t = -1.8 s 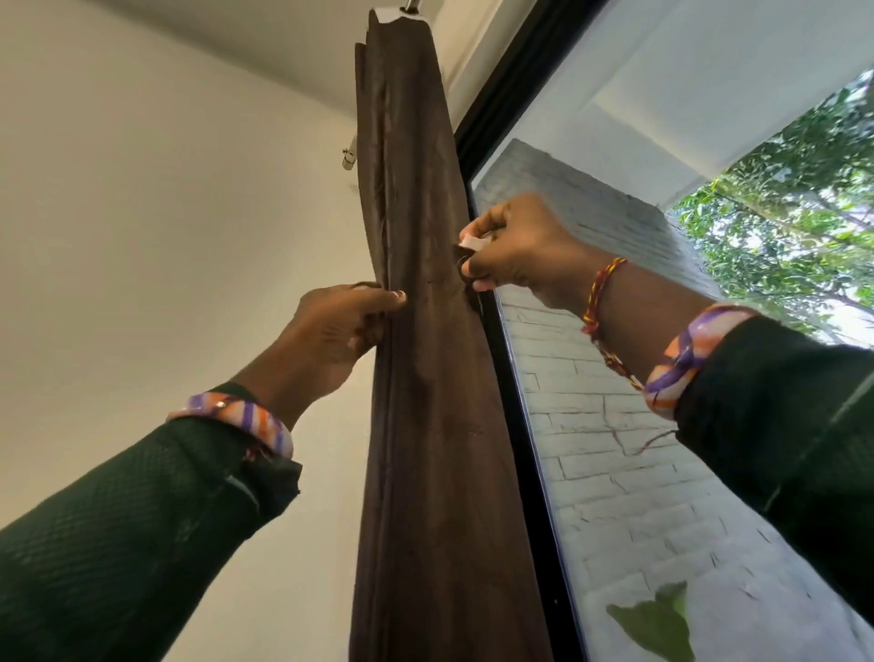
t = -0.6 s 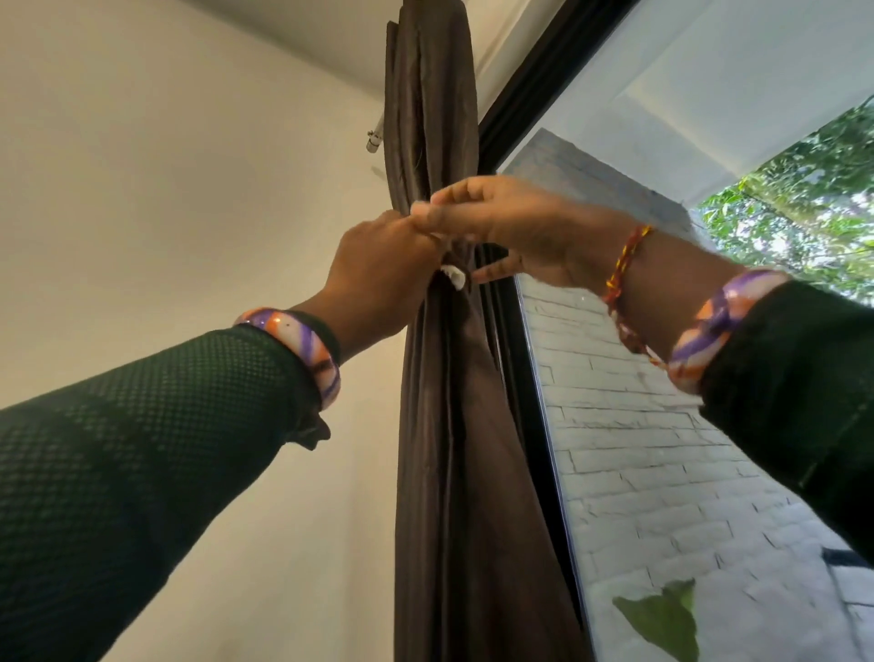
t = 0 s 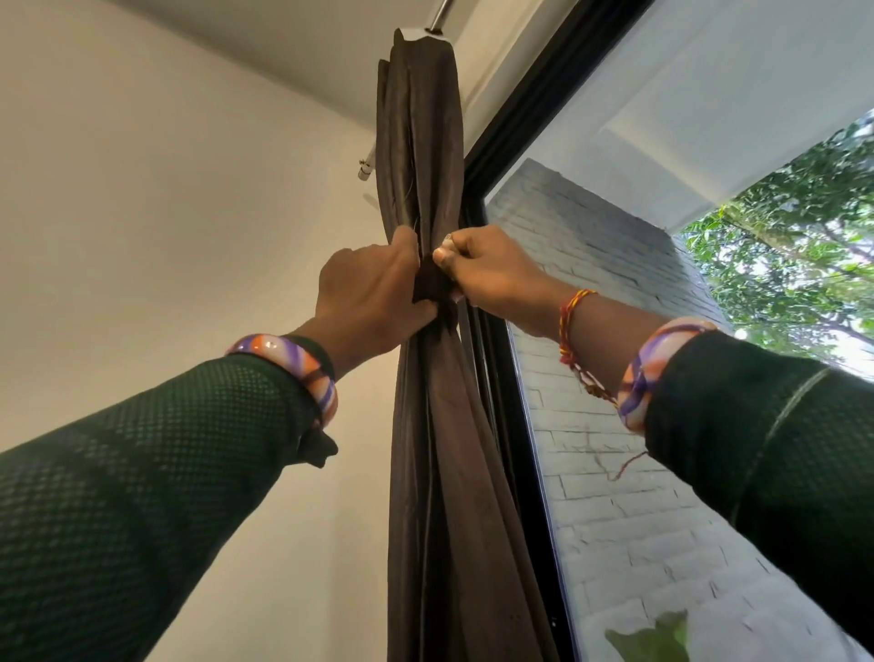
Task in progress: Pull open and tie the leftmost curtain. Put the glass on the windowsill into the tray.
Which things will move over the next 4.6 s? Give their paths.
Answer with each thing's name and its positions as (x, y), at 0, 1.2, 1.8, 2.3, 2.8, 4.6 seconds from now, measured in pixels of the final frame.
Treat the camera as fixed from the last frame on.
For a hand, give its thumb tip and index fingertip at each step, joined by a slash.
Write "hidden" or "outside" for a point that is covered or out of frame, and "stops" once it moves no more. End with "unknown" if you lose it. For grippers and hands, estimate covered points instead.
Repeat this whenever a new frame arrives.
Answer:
brown curtain: (434, 348) (392, 365) (414, 355) (418, 368) (450, 409) hidden
brown curtain tie strap: (432, 280) (383, 307) (400, 284) (414, 315) (433, 357) hidden
left hand: (434, 285)/(408, 249) (377, 300)/(373, 305) (390, 280)/(385, 288) (365, 317)/(366, 325) (426, 427)/(404, 436) unknown
right hand: (436, 247)/(440, 276) (365, 323)/(381, 328) (417, 280)/(417, 298) (462, 315)/(460, 328) (441, 404)/(445, 424) unknown

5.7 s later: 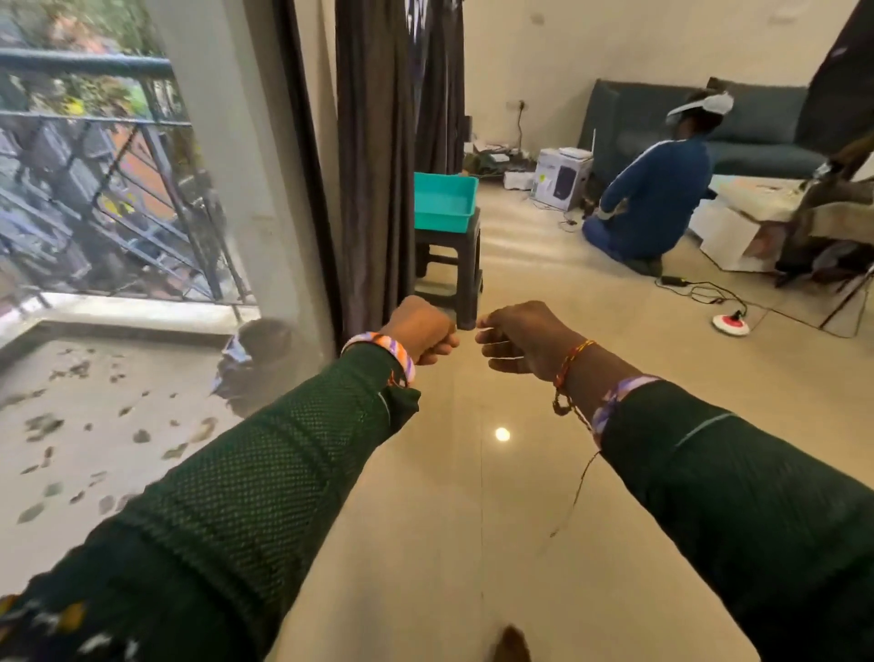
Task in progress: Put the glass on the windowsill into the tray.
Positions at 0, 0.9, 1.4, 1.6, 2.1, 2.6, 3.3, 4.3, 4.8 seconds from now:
grey curtain: hidden hidden (452, 79) (452, 79) (452, 79) (452, 79) (445, 72) (446, 91) (431, 131)
dark brown curtain: hidden hidden (443, 88) (443, 88) (443, 88) (443, 88) (443, 88) (436, 86) (422, 127)
left hand: (449, 321)/(458, 336) (468, 156)/(472, 157) (491, 127)/(495, 129) (491, 123)/(492, 126) (476, 117)/(481, 117) (482, 112)/(486, 113) (461, 106)/(456, 108) (446, 125)/(441, 129) unknown
right hand: (485, 319)/(475, 328) (491, 152)/(486, 161) (512, 124)/(507, 130) (513, 118)/(509, 124) (505, 102)/(501, 107) (507, 94)/(506, 94) (471, 98)/(472, 96) (452, 122)/(454, 119) (437, 153)/(429, 154)

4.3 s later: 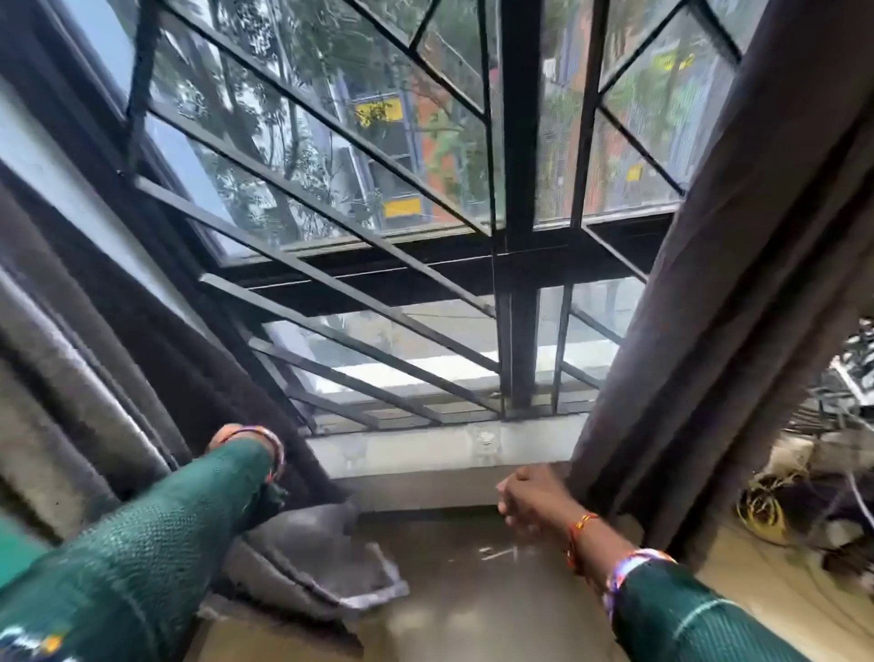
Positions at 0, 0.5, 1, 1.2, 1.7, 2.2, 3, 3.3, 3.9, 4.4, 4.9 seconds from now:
grey curtain: (75, 410) (202, 441) (267, 457) (267, 458) (293, 439) (457, 264) stops
dark brown curtain: (157, 355) (234, 404) (274, 430) (275, 429) (163, 494) hidden hidden hidden hidden hidden hidden
clear glass cup: hidden (352, 442) (352, 442) (352, 442) (404, 458) (525, 532) outside outside outside outside outside
clear glass cup: (485, 445) (485, 445) (485, 445) (484, 440) (499, 460) (601, 555) outside outside outside outside outside
right hand: (509, 489)/(503, 495) (484, 485)/(485, 460) (479, 455)/(482, 430) (481, 448)/(483, 439) (497, 473)/(494, 474) (596, 582)/(593, 579) outside outside outside outside outside

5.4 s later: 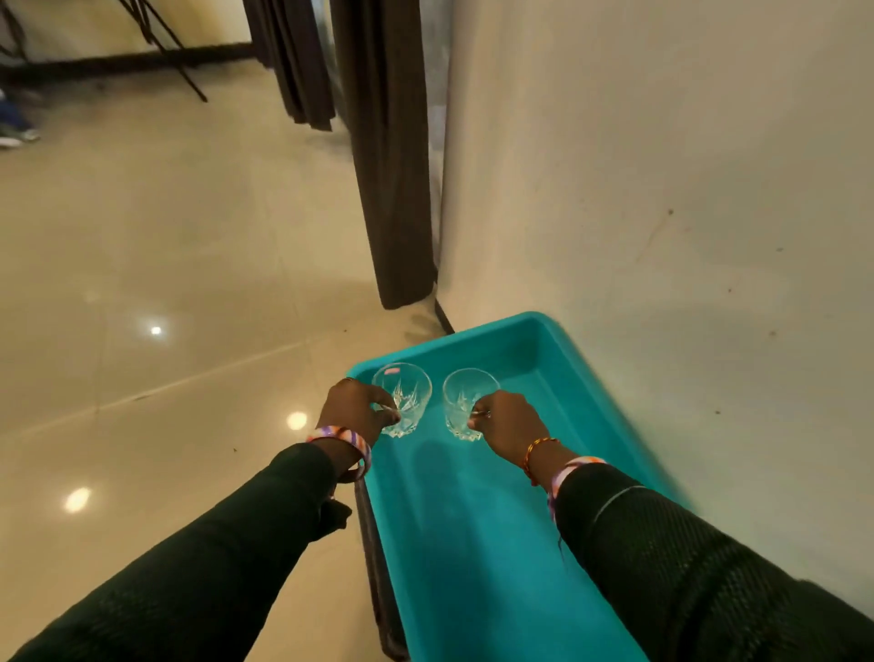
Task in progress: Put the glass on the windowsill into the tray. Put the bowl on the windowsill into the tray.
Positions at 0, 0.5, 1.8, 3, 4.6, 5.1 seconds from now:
clear glass cup: (470, 403) (449, 383) hidden hidden hidden hidden
right hand: (470, 418)/(473, 416) (457, 400)/(454, 403) unknown

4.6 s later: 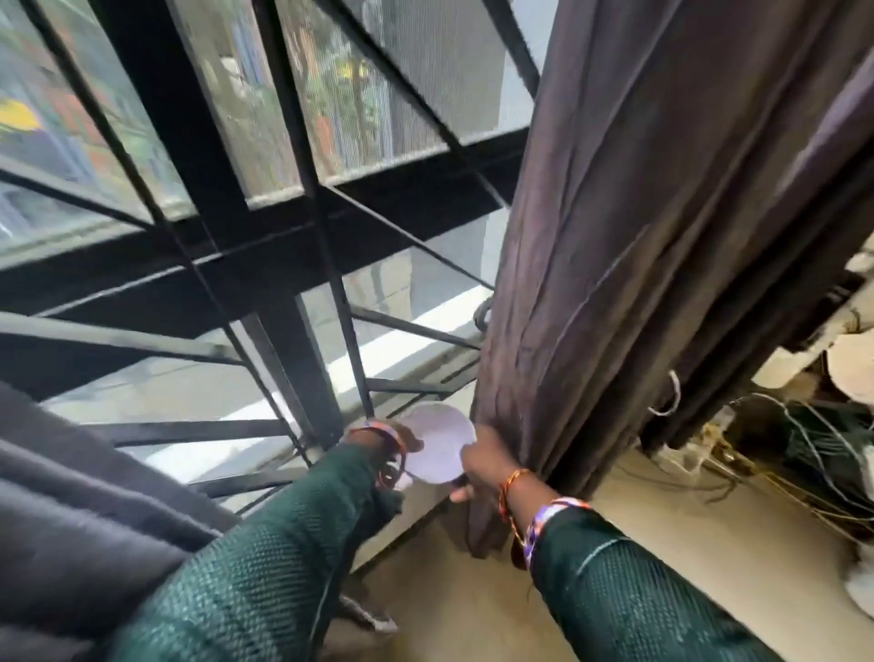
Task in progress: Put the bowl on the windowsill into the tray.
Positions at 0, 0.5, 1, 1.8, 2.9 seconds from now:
left hand: (417, 449)/(402, 448) (370, 520)/(364, 478) unknown

